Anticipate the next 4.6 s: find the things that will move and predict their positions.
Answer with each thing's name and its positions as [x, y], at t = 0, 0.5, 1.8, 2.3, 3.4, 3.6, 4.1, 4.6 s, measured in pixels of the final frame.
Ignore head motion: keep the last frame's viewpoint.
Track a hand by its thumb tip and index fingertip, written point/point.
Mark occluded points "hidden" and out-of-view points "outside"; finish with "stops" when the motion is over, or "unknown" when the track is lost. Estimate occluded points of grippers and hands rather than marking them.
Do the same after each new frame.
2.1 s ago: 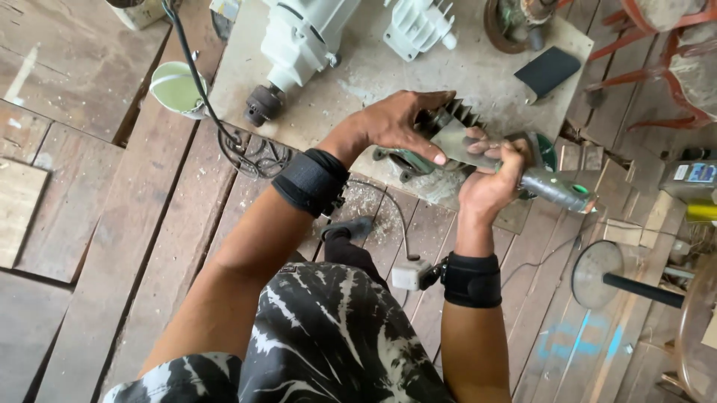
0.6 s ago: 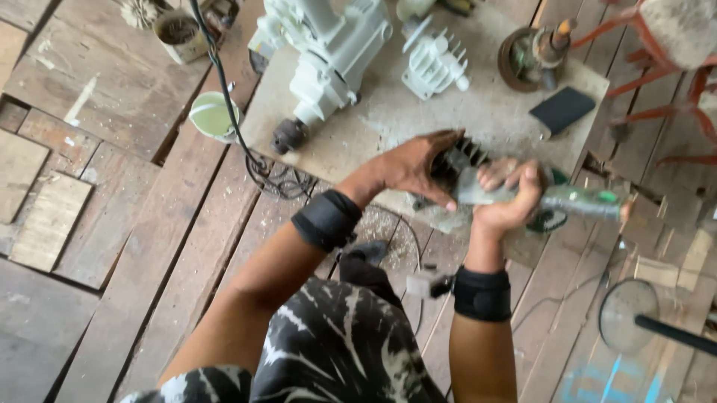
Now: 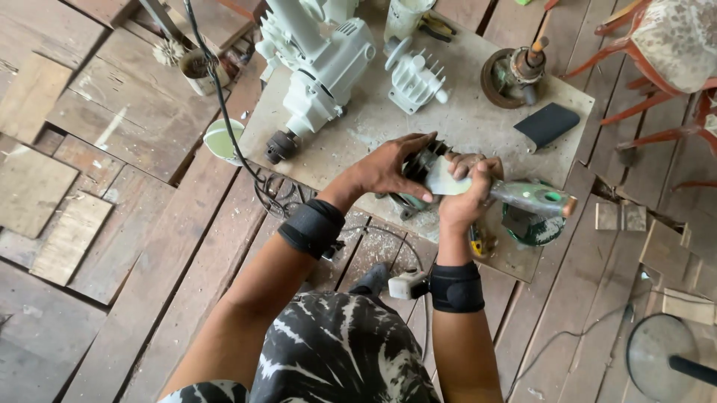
putty knife with green-grey handle: [497, 190] [498, 173] [490, 170] [492, 183] [497, 174] [497, 173] [495, 175] [488, 182]
green finned metal motor housing: [420, 179] [419, 186] [408, 180] [405, 182] [406, 174] [407, 174] [409, 173] [406, 181]
left hand: [427, 206]/[433, 133] [434, 203]/[429, 136] [416, 217]/[423, 132] [420, 211]/[424, 134] [417, 208]/[423, 139] [415, 207]/[423, 138] [416, 203]/[422, 134] [415, 200]/[425, 138]
right hand: [482, 165]/[476, 172] [478, 155]/[473, 162] [466, 156]/[462, 161] [475, 161]/[475, 162] stops

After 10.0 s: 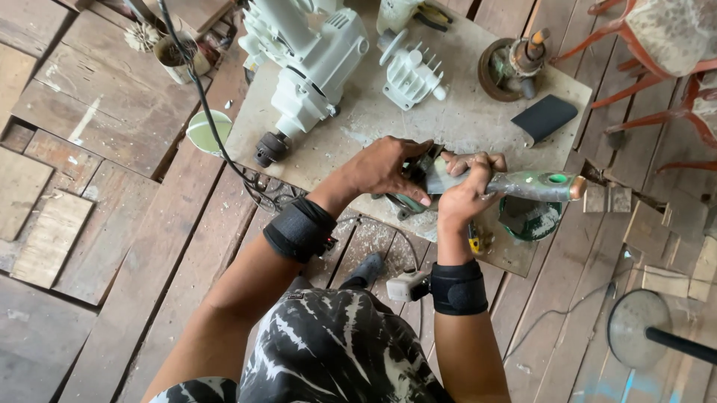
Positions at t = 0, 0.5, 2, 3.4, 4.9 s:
left hand: [425, 209]/[434, 143] [422, 221]/[435, 147] [420, 220]/[435, 146] [426, 216]/[436, 155] [426, 210]/[438, 158]

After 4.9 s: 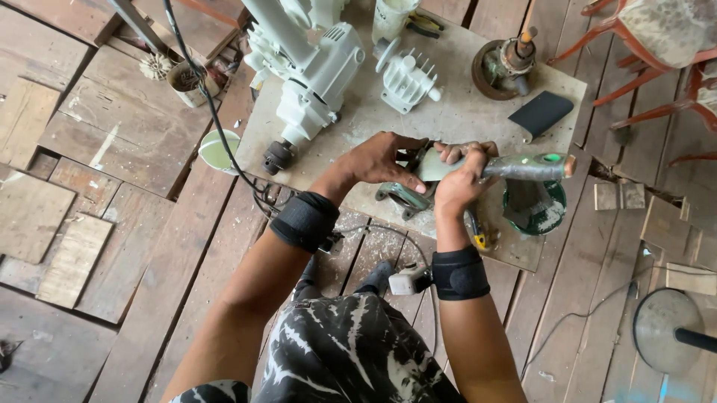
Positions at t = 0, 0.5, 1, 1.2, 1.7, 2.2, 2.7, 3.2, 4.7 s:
putty knife with green-grey handle: [493, 167] [497, 168] [501, 152] [502, 150] [502, 152] [499, 162] [507, 146] [505, 140] [501, 171]
left hand: [420, 194]/[430, 146] [425, 203]/[435, 151] [432, 194]/[428, 156] [429, 191]/[429, 143] [432, 190]/[436, 138] [432, 191]/[430, 138] [429, 192]/[422, 137] stops
right hand: [474, 149]/[474, 151] [478, 149]/[477, 152] [482, 137]/[478, 148] [483, 137]/[480, 147] [480, 140]/[479, 147] [483, 141]/[479, 143] [491, 133]/[489, 146] [486, 131]/[484, 137] [488, 148]/[484, 152]

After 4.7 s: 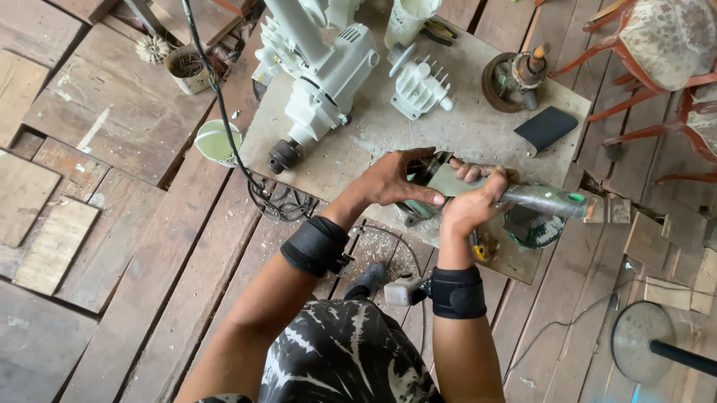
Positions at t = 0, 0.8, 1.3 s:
putty knife with green-grey handle: [510, 193] [506, 185] [518, 154]
right hand: [499, 169]/[494, 172] [495, 161]/[489, 166] [497, 142]/[497, 153]

